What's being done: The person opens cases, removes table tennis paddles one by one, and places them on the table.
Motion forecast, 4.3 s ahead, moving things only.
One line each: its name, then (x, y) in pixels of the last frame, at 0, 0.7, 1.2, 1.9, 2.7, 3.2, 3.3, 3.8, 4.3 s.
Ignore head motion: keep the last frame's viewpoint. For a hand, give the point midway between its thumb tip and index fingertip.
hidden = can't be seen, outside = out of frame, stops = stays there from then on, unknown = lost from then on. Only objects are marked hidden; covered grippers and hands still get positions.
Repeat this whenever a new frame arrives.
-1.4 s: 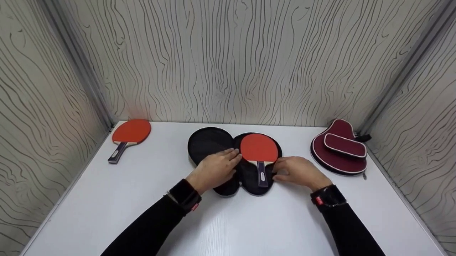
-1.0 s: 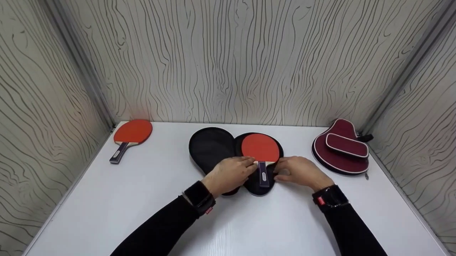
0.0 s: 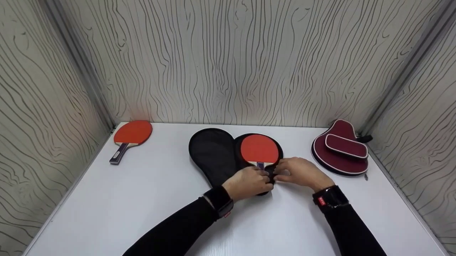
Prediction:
red table tennis paddle: (260, 153) (257, 149) (255, 145) (250, 138) (225, 123) (203, 120) (199, 120) (187, 125) (179, 128)
left hand: (268, 190) (261, 179) (255, 162) (243, 148) (215, 138) (195, 135) (192, 135) (180, 138) (172, 141)
right hand: (280, 183) (279, 182) (281, 183) (281, 183) (272, 184) (267, 188) stops

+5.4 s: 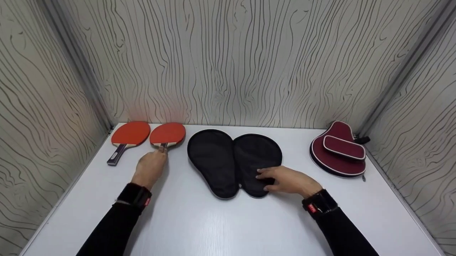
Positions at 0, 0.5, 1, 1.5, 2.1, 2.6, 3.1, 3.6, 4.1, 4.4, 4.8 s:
black paddle case: (234, 163) (234, 163) (234, 163) (234, 163) (236, 162) (236, 165) (237, 169) (236, 170) (230, 172) (223, 179) (218, 184)
left hand: (166, 163) (162, 164) (168, 166) (192, 159) (199, 149) (209, 144) (218, 142) (218, 144) (216, 144) (221, 150) (225, 160)

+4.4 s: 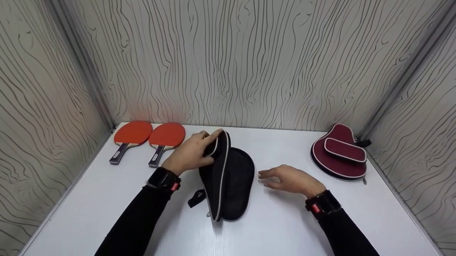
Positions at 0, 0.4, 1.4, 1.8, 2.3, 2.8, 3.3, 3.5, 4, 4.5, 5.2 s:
black paddle case: (224, 179) (219, 184) (199, 199) (189, 202) (176, 202) stops
maroon paddle case: (339, 154) (339, 154) (339, 154) (339, 154) (339, 153) (337, 154) (326, 154) (322, 154) (312, 155) (299, 156) (276, 160)
left hand: (223, 150) (226, 160) (216, 183) (210, 186) (199, 186) (199, 187) (205, 184) (209, 182) (222, 174) (235, 171) (261, 167)
right hand: (267, 188) (270, 185) (273, 183) (284, 172) (343, 156) (348, 157) (338, 157) (334, 157) (324, 158) (311, 161) (288, 167)

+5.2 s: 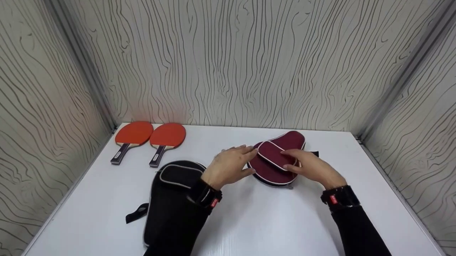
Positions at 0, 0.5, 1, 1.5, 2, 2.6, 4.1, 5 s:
maroon paddle case: (276, 159) (266, 162) (261, 164) (253, 159) (253, 160) (259, 162) (252, 157) (270, 169)
left hand: (261, 166) (267, 165) (266, 167) (258, 163) (257, 164) (266, 168) (259, 163) (279, 179)
right hand: (288, 166) (276, 172) (275, 172) (284, 170) (283, 187) (296, 175) (290, 188) (308, 173)

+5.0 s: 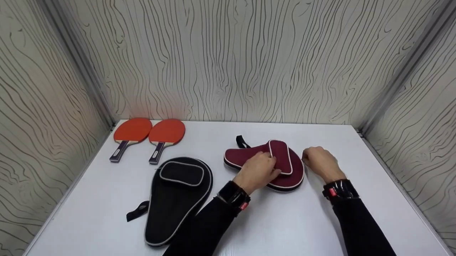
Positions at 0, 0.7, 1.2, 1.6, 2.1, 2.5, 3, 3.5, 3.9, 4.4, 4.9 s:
maroon paddle case: (271, 164) (276, 165) (275, 166) (275, 164) (273, 162) (267, 157) (263, 152) (259, 148) stops
left hand: (280, 174) (273, 171) (266, 173) (266, 170) (264, 166) (260, 162) (256, 158) (254, 156) (253, 156) (253, 157) (261, 160)
right hand: (310, 168) (312, 168) (311, 168) (311, 168) (311, 167) (307, 167) (303, 168) (298, 169) (294, 173) (287, 176) (294, 169)

